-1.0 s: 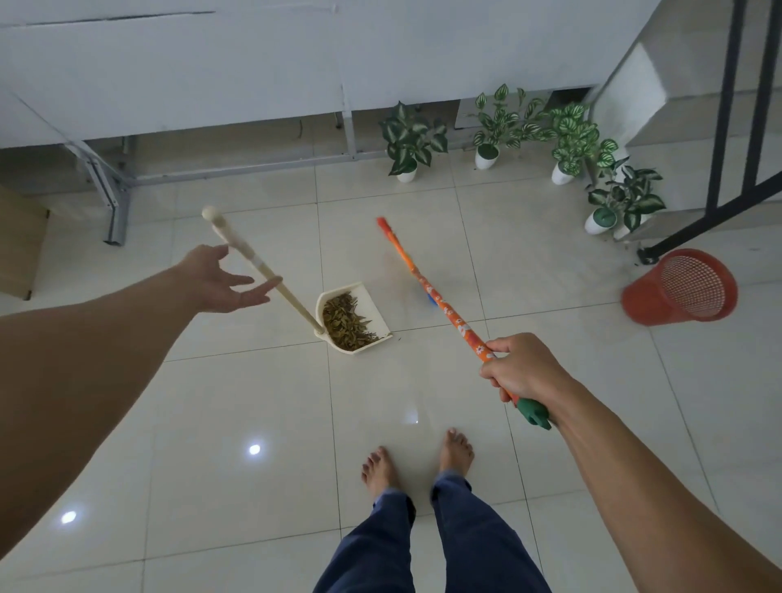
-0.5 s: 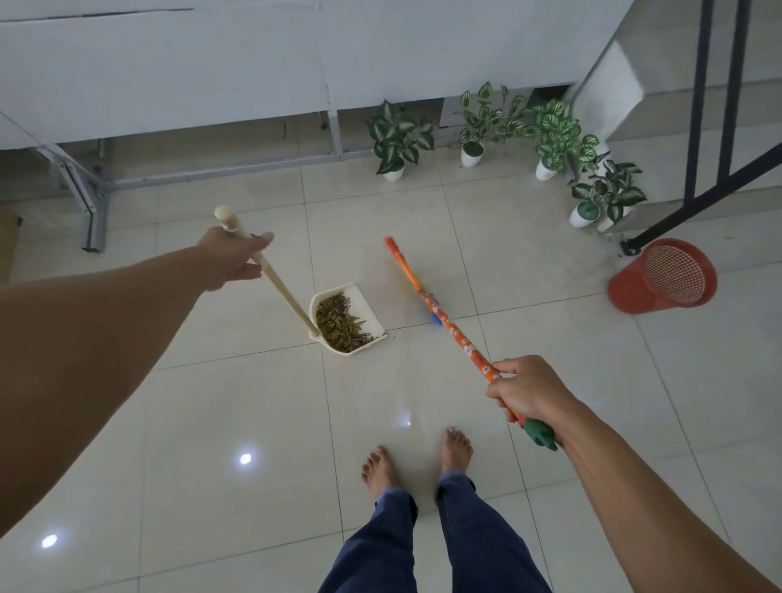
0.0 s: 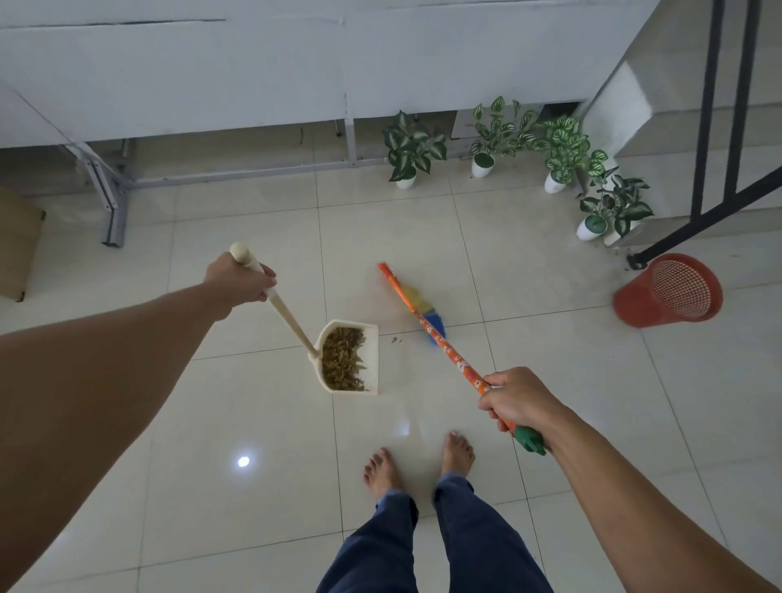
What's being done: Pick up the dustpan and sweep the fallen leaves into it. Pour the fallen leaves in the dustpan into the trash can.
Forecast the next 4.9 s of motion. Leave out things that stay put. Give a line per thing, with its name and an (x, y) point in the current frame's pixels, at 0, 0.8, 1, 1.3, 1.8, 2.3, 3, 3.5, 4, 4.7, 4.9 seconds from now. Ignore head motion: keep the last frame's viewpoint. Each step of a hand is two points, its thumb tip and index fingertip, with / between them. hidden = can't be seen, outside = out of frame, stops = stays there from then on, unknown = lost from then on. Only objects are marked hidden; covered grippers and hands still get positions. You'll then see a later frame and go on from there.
cream long-handled dustpan: (345, 356) (348, 369) (350, 372) (351, 373) (382, 374) (521, 346) outside outside outside outside outside
orange broom with multicolored bristles: (446, 346) (446, 356) (440, 356) (440, 355) (508, 358) (742, 417) outside outside outside outside outside
pile of fallen leaves: (342, 358) (346, 369) (348, 371) (346, 371) (368, 369) (464, 314) (701, 352) (757, 311) (718, 252) (681, 293) (677, 302)
left hand: (272, 284)/(271, 280) (246, 330)/(263, 312) (250, 341)/(266, 331) (399, 443)/(374, 430) (391, 432)/(374, 421) (506, 327)/(505, 331) outside outside outside outside outside
right hand: (488, 408)/(477, 397) (491, 407)/(482, 403) (479, 407)/(471, 404) (475, 402)/(468, 401) (544, 419)/(538, 419) (775, 501)/(765, 498) outside outside outside outside outside

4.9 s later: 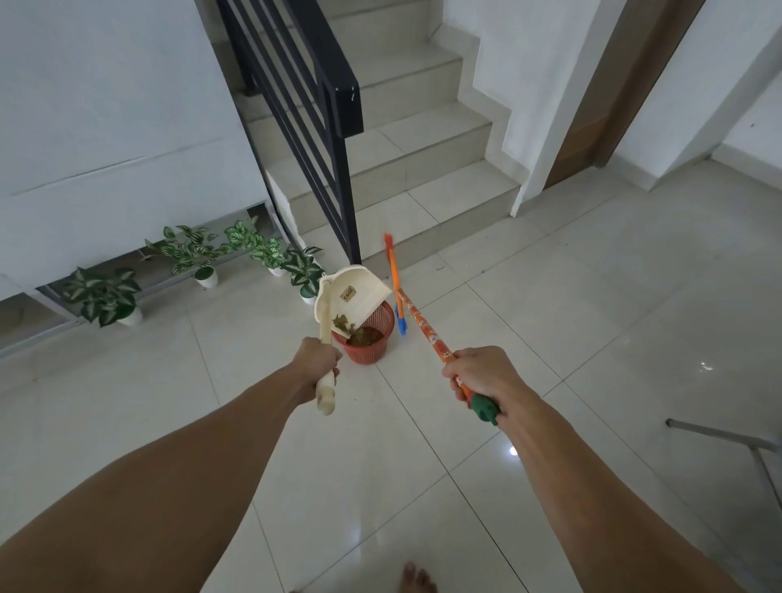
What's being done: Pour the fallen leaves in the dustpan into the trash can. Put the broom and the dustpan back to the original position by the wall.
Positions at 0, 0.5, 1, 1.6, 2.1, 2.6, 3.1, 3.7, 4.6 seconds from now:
cream long-handled dustpan: (349, 298) (318, 300) (134, 398) outside outside outside outside outside outside
orange broom with multicolored bristles: (428, 331) (397, 333) (206, 388) outside outside outside outside outside outside
left hand: (334, 358)/(331, 357) (293, 358)/(294, 360) (68, 416)/(74, 412) outside outside outside outside outside outside
right hand: (453, 376)/(446, 376) (419, 385)/(414, 383) (214, 430)/(206, 416) outside outside outside outside outside outside

